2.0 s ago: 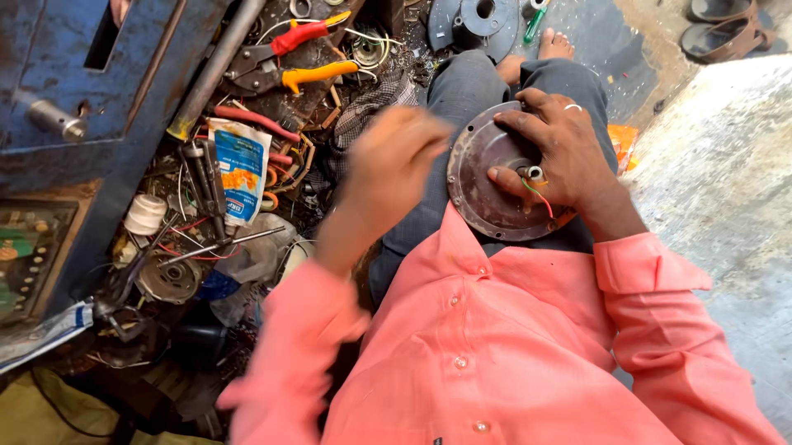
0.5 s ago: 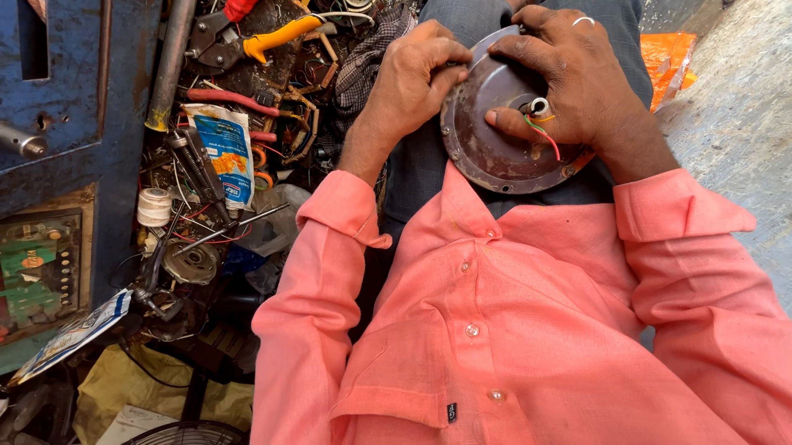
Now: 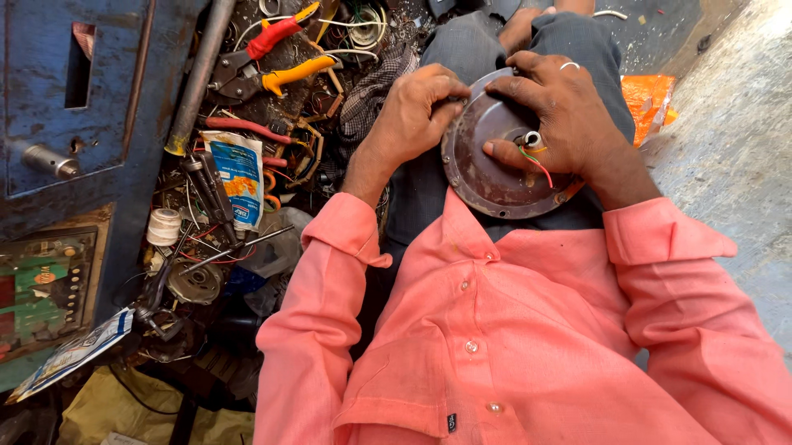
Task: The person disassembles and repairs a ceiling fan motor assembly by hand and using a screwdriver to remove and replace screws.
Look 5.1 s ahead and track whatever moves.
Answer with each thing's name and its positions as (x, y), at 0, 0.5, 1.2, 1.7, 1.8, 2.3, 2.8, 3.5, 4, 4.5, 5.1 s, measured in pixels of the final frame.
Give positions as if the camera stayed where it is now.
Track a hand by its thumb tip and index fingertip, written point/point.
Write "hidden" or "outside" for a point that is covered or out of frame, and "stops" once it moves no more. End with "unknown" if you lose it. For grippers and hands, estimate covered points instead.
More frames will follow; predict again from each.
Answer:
round brown ceiling fan motor: (515, 145) (515, 147) (519, 142) (523, 123) (524, 133) (513, 110) (516, 123) (516, 140) stops
left hand: (461, 113)/(465, 92) (465, 114)/(463, 99) (466, 108)/(457, 94) (467, 96)/(459, 86) (467, 100)/(464, 82) outside (346, 205)/(353, 195) (496, 218)/(502, 207) (507, 220)/(504, 209) stops
right hand: (489, 153)/(492, 88) (489, 156)/(493, 92) (472, 162)/(474, 91) (488, 99)/(496, 124) (494, 107)/(510, 141) (609, 61)/(609, 44) (574, 167)/(580, 149) (528, 216)/(535, 200) (529, 217)/(536, 203) stops

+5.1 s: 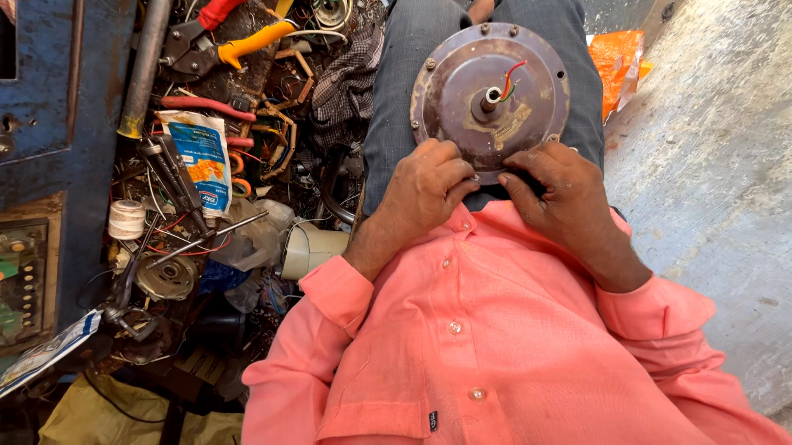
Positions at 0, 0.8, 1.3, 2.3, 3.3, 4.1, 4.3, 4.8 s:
round brown ceiling fan motor: (489, 103) (478, 108) (466, 105) (476, 107) (471, 107) (488, 107) (485, 115) (483, 113)
left hand: (474, 190)/(471, 177) (467, 187)/(464, 178) (469, 192)/(464, 185) (468, 187)/(475, 183) (472, 191)/(465, 183) (476, 196)/(487, 191) (478, 202)/(487, 192) (471, 197)/(477, 196)
right hand: (504, 179)/(510, 163) (501, 143)/(522, 88) (478, 109)/(477, 89) (485, 105)/(485, 88) (481, 106)/(482, 89) (495, 107)/(494, 94) stops

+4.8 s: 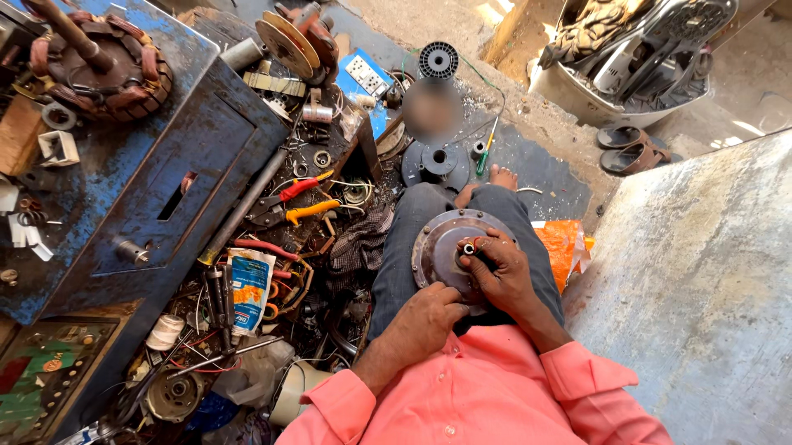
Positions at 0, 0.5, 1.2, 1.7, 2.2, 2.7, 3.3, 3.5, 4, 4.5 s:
round brown ceiling fan motor: (464, 260) (453, 251) (450, 255) (452, 253) (452, 255) (451, 254) (449, 244) (459, 236) (470, 236) (476, 242)
left hand: (455, 319)/(460, 319) (454, 311)/(454, 309) (442, 311)/(450, 307) (448, 315)/(450, 309) (449, 322)/(449, 315) (422, 301)/(429, 296) (411, 273)/(414, 271) (421, 269)/(422, 265) (428, 269)/(426, 265) (434, 283)/(428, 276)
right hand: (465, 258)/(465, 247) (458, 252)/(459, 242) (454, 253)/(455, 245) (454, 258)/(454, 249) (452, 261)/(458, 230) (440, 248)/(460, 216) (435, 234)/(471, 203) (445, 228)/(477, 195) (451, 224)/(484, 191) (459, 239)/(485, 206)

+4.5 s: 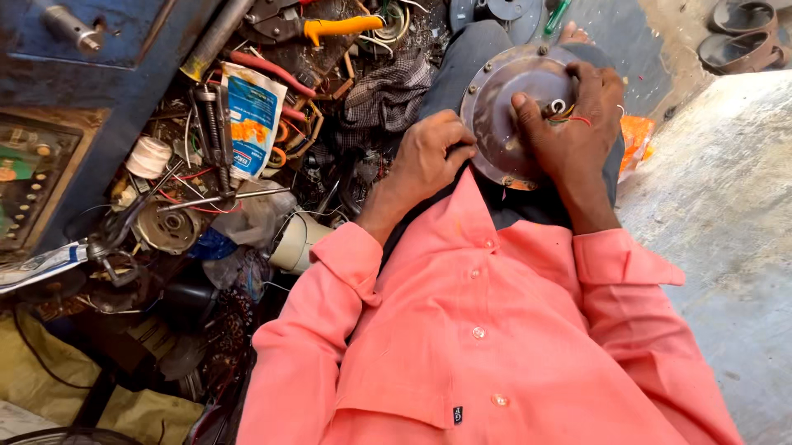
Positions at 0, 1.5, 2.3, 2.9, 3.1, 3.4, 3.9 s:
round brown ceiling fan motor: (535, 117) (515, 110) (515, 110) (515, 110) (511, 127) (512, 127) (523, 126)
small metal screw: hidden hidden hidden hidden (478, 153) (460, 155) (465, 151)
left hand: (472, 154)/(469, 143) outside (477, 189)/(480, 179) (506, 185)/(521, 167) (476, 161)/(485, 144) (454, 162)/(461, 148) (446, 165)/(453, 153)
right hand: (519, 107)/(570, 70) (589, 89)/(660, 51) (533, 124)/(492, 118) (557, 180)/(554, 174) (574, 171)/(577, 167) (559, 176)/(568, 164) (572, 177)/(577, 162)

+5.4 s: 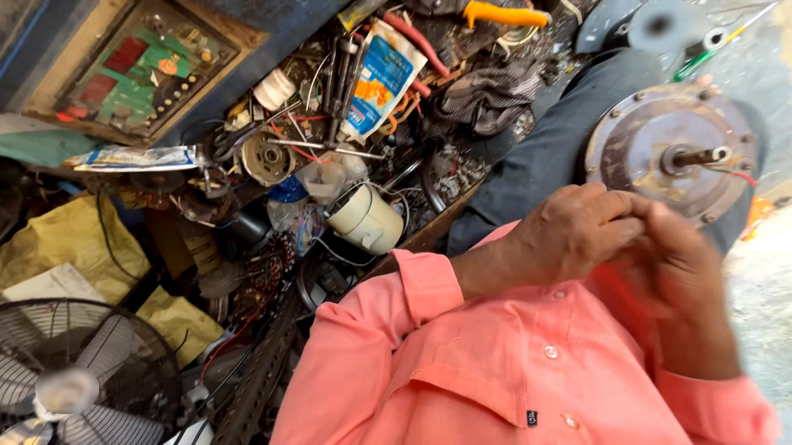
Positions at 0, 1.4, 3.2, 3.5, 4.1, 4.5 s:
round brown ceiling fan motor: (668, 158) (696, 135) (711, 120) (671, 145) (668, 127) (668, 128)
green-handled screwdriver with yellow shaft: (714, 52) (714, 52) (786, 81) outside outside outside
left hand: (615, 241)/(628, 229) (681, 44)/(701, 1) (718, 136)/(752, 75) (688, 161)/(723, 94) (733, 181)/(754, 170) (724, 179)/(736, 175)
right hand: (670, 210)/(621, 202) (693, 158)/(721, 131) outside outside outside outside

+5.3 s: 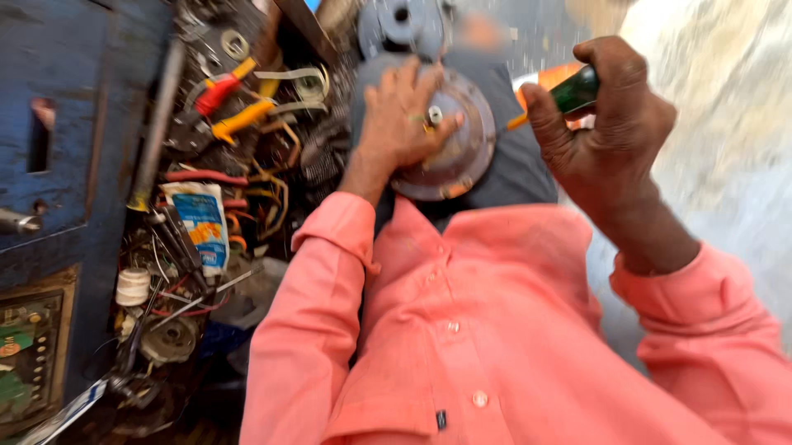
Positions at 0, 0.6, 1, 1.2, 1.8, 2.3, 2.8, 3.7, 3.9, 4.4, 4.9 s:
round brown ceiling fan motor: (434, 132) (446, 129) (445, 131) (450, 150) (451, 138) (451, 141) (448, 144) (449, 137) (447, 142) (443, 136) (419, 131)
green-handled screwdriver with yellow shaft: (544, 108) (523, 101) (541, 67) (530, 64) (496, 55) (460, 45) (471, 55) (554, 84) (563, 79) (526, 73) (527, 79)
small metal screw: hidden (474, 132) (485, 115) (487, 113) (493, 107) (480, 97) (483, 104) (498, 119) (498, 130) (507, 102) hidden
left hand: (459, 120)/(439, 67) (461, 118)/(441, 71) (467, 128)/(443, 75) (470, 135)/(449, 79) (477, 134)/(455, 78) (470, 132)/(447, 78) (468, 132)/(446, 77) (469, 135)/(443, 83) (465, 128)/(438, 78) (458, 129)/(435, 76) (440, 125)/(436, 71)
right hand: (528, 89)/(572, 34) (548, 76)/(564, 79) (603, 80)/(595, 109) (583, 108)/(592, 98) (663, 95)/(645, 88) (583, 93)/(578, 105) (594, 85)/(572, 110) (698, 54)/(641, 88) (656, 7)/(610, 41) (610, 87)/(580, 117) outside/(542, 47)

